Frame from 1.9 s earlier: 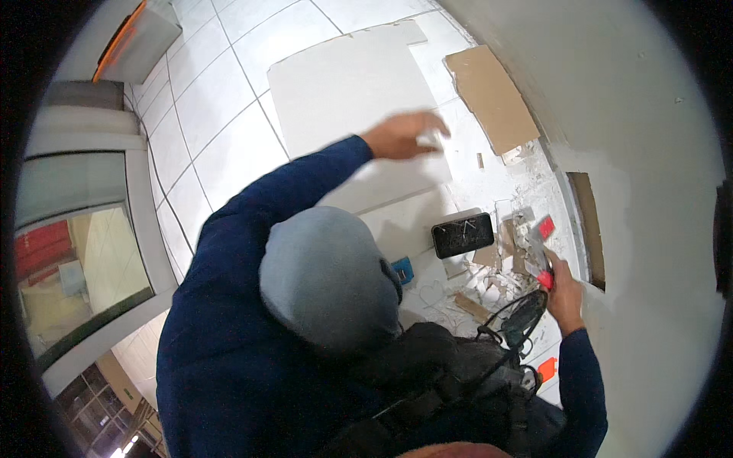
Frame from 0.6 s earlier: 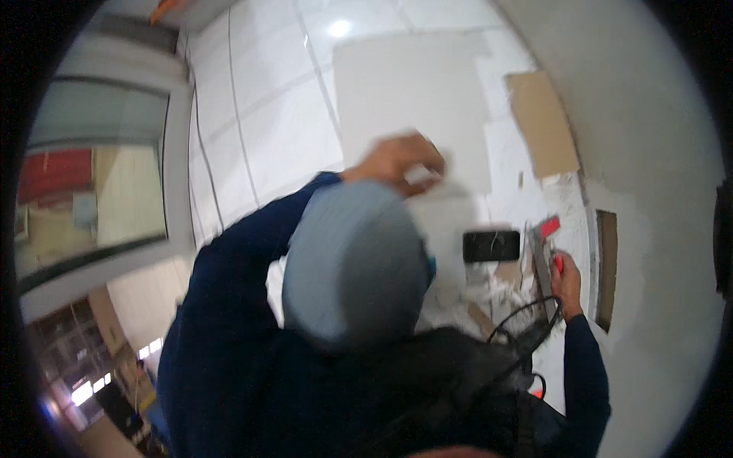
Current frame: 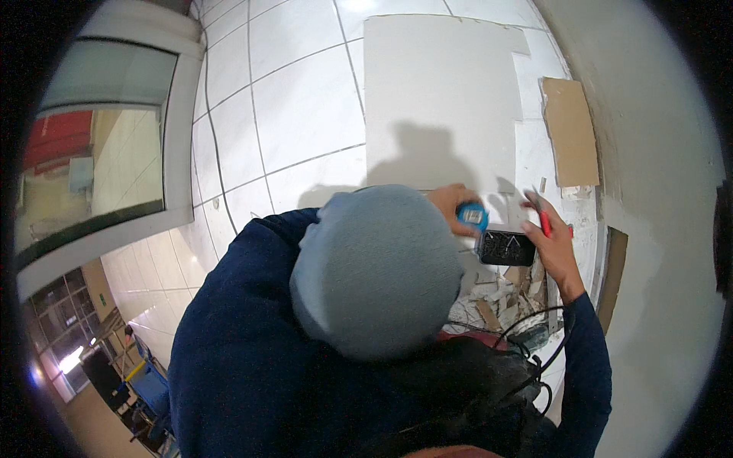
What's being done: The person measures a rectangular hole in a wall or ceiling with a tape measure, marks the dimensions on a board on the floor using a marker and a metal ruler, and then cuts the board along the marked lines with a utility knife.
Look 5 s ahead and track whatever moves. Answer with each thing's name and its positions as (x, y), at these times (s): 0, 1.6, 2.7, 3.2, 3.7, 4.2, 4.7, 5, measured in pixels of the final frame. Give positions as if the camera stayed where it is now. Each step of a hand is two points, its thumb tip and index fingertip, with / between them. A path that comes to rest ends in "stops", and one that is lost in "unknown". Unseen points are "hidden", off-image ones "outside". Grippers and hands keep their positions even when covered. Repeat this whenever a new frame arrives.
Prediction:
blue tape measure: (472, 214) (461, 171) (441, 159) (515, 153) (526, 154) stops
red utility knife: (544, 220) (482, 176) (457, 152) (527, 150) (536, 153) (470, 152) (446, 170) (450, 172)
left hand: (472, 236)/(476, 207) (445, 170)/(451, 171) (402, 141)/(406, 147) (373, 131)/(366, 133) (413, 129)/(410, 129) (413, 130)/(409, 126) (419, 133)/(417, 130) unknown
right hand: (523, 225)/(530, 196) (462, 175)/(461, 172) (439, 174)/(453, 152) (511, 164)/(526, 149) (525, 166)/(540, 144) (466, 155)/(472, 148) (436, 167)/(448, 164) (439, 169)/(449, 166)

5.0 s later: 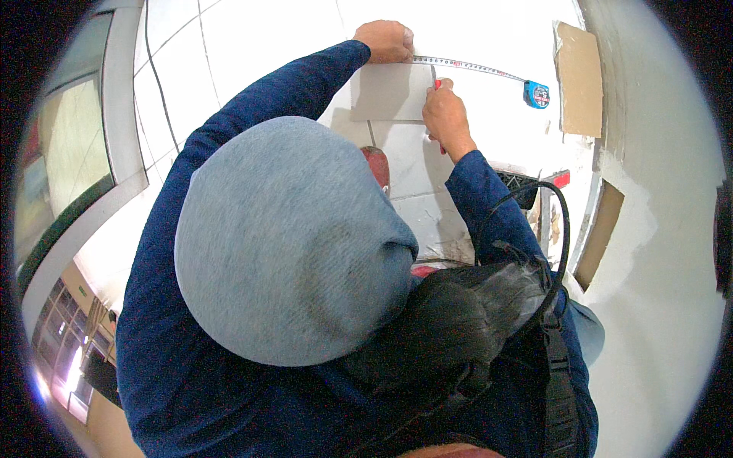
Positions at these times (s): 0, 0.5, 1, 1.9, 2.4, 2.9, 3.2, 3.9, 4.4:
blue tape measure: (534, 92) (533, 92) (533, 92) (537, 91) (538, 16) outside outside stops
red utility knife: (438, 98) (435, 97) (435, 99) (546, 94) (547, 23) (549, 9) (549, 4) (440, 7) (438, 4)
right hand: (425, 94)/(436, 91) (425, 94)/(436, 91) (426, 98)/(433, 92) (519, 92)/(542, 81) (524, 26)/(543, 20) (531, 10)/(547, 5) (534, 5)/(546, 3) outside outside

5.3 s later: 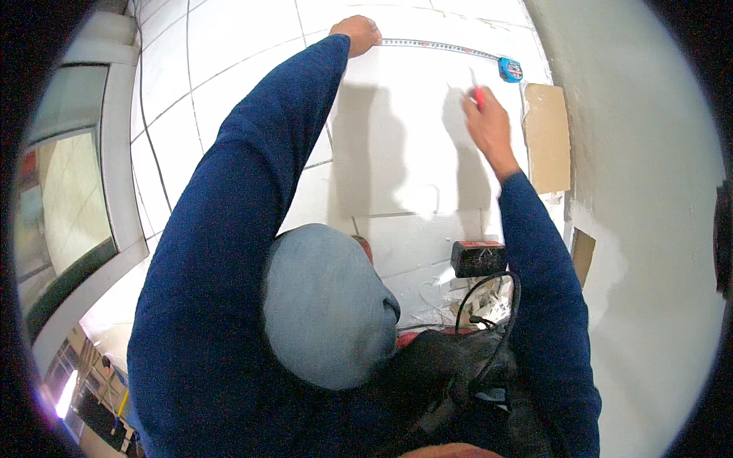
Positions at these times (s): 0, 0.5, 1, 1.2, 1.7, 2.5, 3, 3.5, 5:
blue tape measure: (510, 70) (513, 80) (506, 116) (504, 115) (505, 110) (396, 178) (317, 233) (317, 233) hidden
red utility knife: (479, 97) (558, 281) (523, 289) (519, 285) (530, 290) (528, 220) (467, 201) (409, 221) (398, 244)
metal try square with red handle: (521, 270) (521, 270) (518, 264) (516, 264) (522, 260) (511, 195) (402, 168) (386, 150) (399, 168)
left hand: (374, 38)/(369, 38) (424, 55)/(418, 39) (397, 134)/(396, 134) (426, 132)/(422, 129) (499, 118)/(481, 86) (318, 224)/(304, 197) (386, 177)/(385, 160) (384, 193)/(395, 160) (401, 163)/(401, 112)
right hand: (466, 100)/(469, 97) (554, 279)/(557, 276) (519, 292)/(525, 279) (512, 290)/(528, 270) (525, 292)/(536, 279) (508, 222)/(501, 215) (462, 198)/(449, 180) (409, 193)/(397, 208) (401, 220)/(391, 222)

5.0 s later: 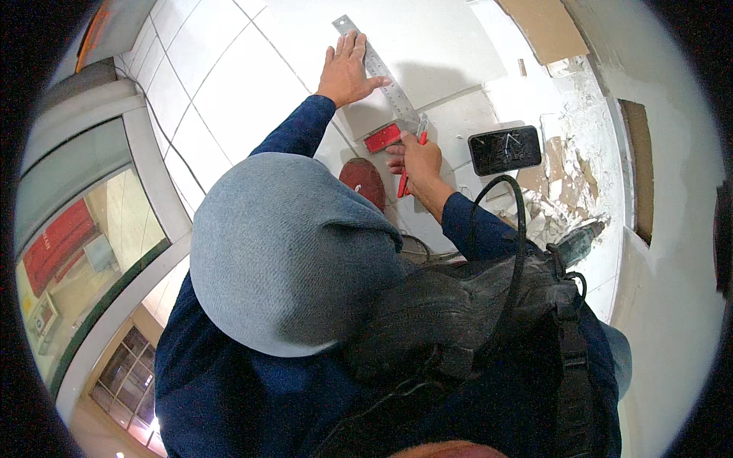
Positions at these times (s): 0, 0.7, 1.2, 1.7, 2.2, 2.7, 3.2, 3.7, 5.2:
red utility knife: (412, 160) (412, 157) (410, 152) (413, 148) (410, 153) (410, 154) (413, 152) (410, 146) (435, 68)
right hand: (404, 133)/(398, 140) (399, 131)/(397, 138) (397, 136)/(399, 140) (398, 135)/(400, 142) (394, 137)/(393, 146) (396, 136)/(394, 145) (398, 136)/(395, 143) (396, 136)/(394, 146) (421, 68)/(425, 67)

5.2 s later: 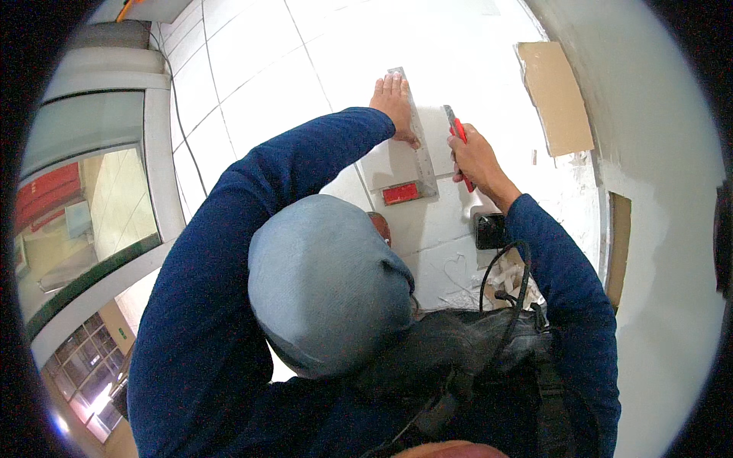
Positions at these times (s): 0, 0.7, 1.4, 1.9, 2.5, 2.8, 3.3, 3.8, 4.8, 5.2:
red utility knife: (462, 143) (419, 95) (422, 90) (428, 112) (440, 151) (449, 178) (465, 162) (428, 94) (451, 180) (462, 171)
right hand: (451, 141)/(452, 139) (412, 101)/(424, 96) (419, 103)/(425, 96) (417, 130)/(428, 125) (433, 153)/(444, 147) (445, 180)/(453, 172) (455, 171)/(469, 165) (418, 96)/(432, 92) (447, 184)/(455, 176) (460, 182)/(470, 173)

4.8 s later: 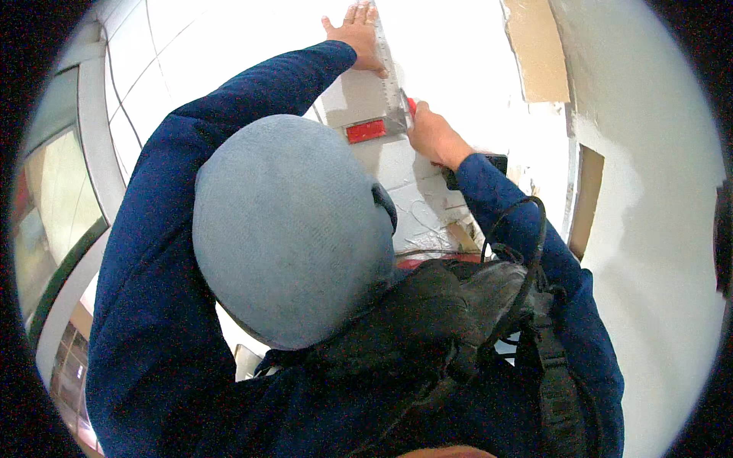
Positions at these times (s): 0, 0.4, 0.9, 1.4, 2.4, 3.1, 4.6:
red utility knife: (419, 120) (434, 111) (396, 28) (400, 33) (487, 128) (494, 76) (488, 55)
metal try square with red handle: (391, 80) (381, 78) (390, 82) (391, 80) (390, 60) stops
large white drywall board: (401, 44) (401, 44) (401, 44) (401, 44) (401, 17) (388, 7) (360, 54)
left hand: (384, 72)/(372, 7) (379, 75)/(371, 9) (380, 80)/(371, 14) (385, 74)/(375, 9) (334, 9)/outside outside (276, 129)/(232, 119)
right hand: (416, 124)/(423, 116) (432, 122)/(441, 113) (385, 34)/(398, 31) (388, 53)/(403, 50) (476, 119)/(470, 116) (485, 71)/(484, 70) (487, 66)/(492, 63)

